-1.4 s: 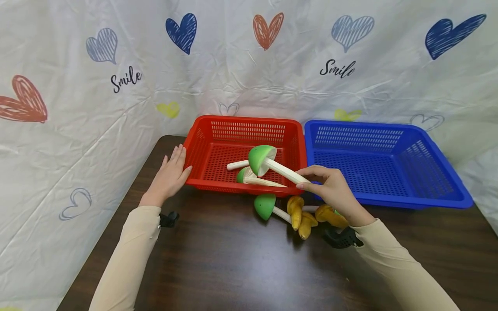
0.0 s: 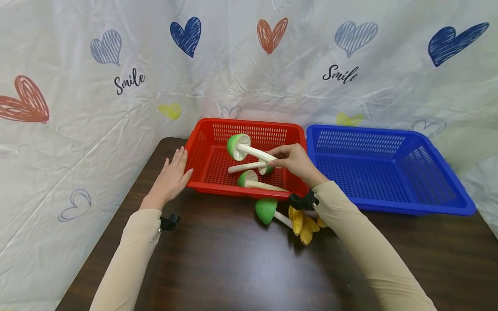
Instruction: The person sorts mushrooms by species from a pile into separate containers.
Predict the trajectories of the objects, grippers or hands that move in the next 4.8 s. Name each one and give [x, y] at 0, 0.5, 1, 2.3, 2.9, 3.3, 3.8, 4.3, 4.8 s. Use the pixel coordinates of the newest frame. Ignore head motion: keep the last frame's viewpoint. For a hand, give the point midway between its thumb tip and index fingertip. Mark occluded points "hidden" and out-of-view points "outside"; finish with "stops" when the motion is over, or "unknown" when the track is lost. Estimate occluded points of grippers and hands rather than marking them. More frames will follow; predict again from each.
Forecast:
green-capped toy mushroom with white stem: [247, 149] [244, 145] [233, 155] [225, 174] [226, 168] stops
right hand: [274, 160] [270, 154] [258, 160] [255, 165] [277, 171] [302, 181] [330, 195] [361, 209] [373, 218]

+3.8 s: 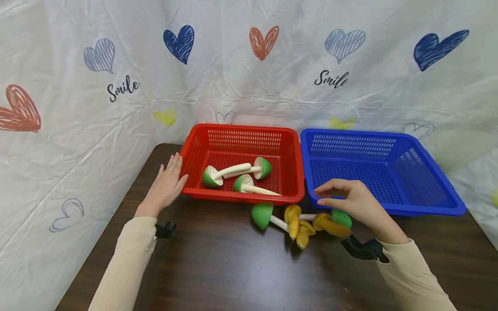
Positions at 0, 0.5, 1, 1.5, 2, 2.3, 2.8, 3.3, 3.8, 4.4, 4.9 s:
green-capped toy mushroom with white stem: [338, 217] [338, 217] [338, 217] [338, 217] [338, 217] [338, 217] [337, 214] [338, 216] [339, 218] [347, 220] [353, 220]
right hand: [324, 197] [354, 211] [366, 220] [364, 223] [360, 224] [358, 222] [354, 222] [352, 224] [358, 223] [370, 226] [378, 227]

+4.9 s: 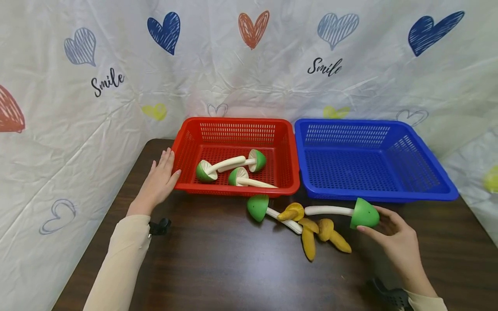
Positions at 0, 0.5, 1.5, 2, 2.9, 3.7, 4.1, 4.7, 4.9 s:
green-capped toy mushroom with white stem: [349, 212] [350, 209] [316, 181] [291, 164] [256, 156] [245, 160] [245, 163] [252, 169] [252, 169]
right hand: [373, 217] [378, 217] [342, 184] [313, 167] [278, 155] [265, 157] [265, 158] [278, 161] [286, 171]

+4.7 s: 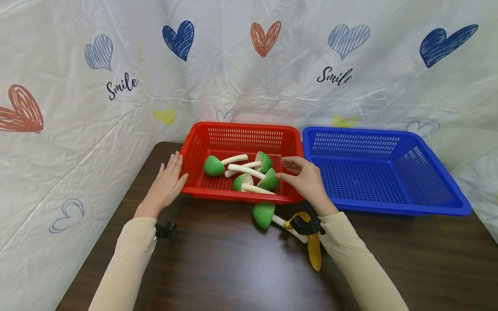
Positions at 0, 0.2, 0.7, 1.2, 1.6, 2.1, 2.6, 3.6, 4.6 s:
green-capped toy mushroom with white stem: [275, 219] [275, 219] [275, 219] [275, 219] [275, 219] [276, 219] [275, 219] [270, 225] [266, 227]
right hand: [285, 168] [293, 178] [303, 201] [310, 231] [312, 240] [305, 239] [302, 236] [300, 239] [296, 243]

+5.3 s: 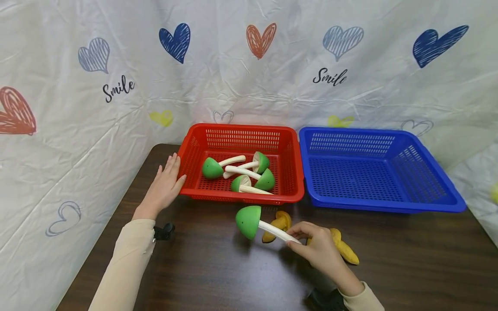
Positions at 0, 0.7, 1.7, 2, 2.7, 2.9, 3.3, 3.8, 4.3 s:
green-capped toy mushroom with white stem: [264, 225] [263, 218] [252, 201] [251, 196] [238, 184] [232, 180] [223, 175] [219, 179] [226, 183]
right hand: [295, 240] [293, 230] [285, 211] [284, 206] [269, 190] [263, 185] [253, 180] [248, 180] [244, 179]

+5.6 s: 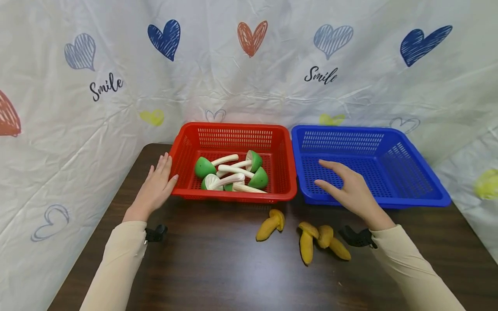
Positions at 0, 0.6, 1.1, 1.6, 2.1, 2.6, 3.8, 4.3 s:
right hand: [324, 172] [405, 179] [421, 176] stops

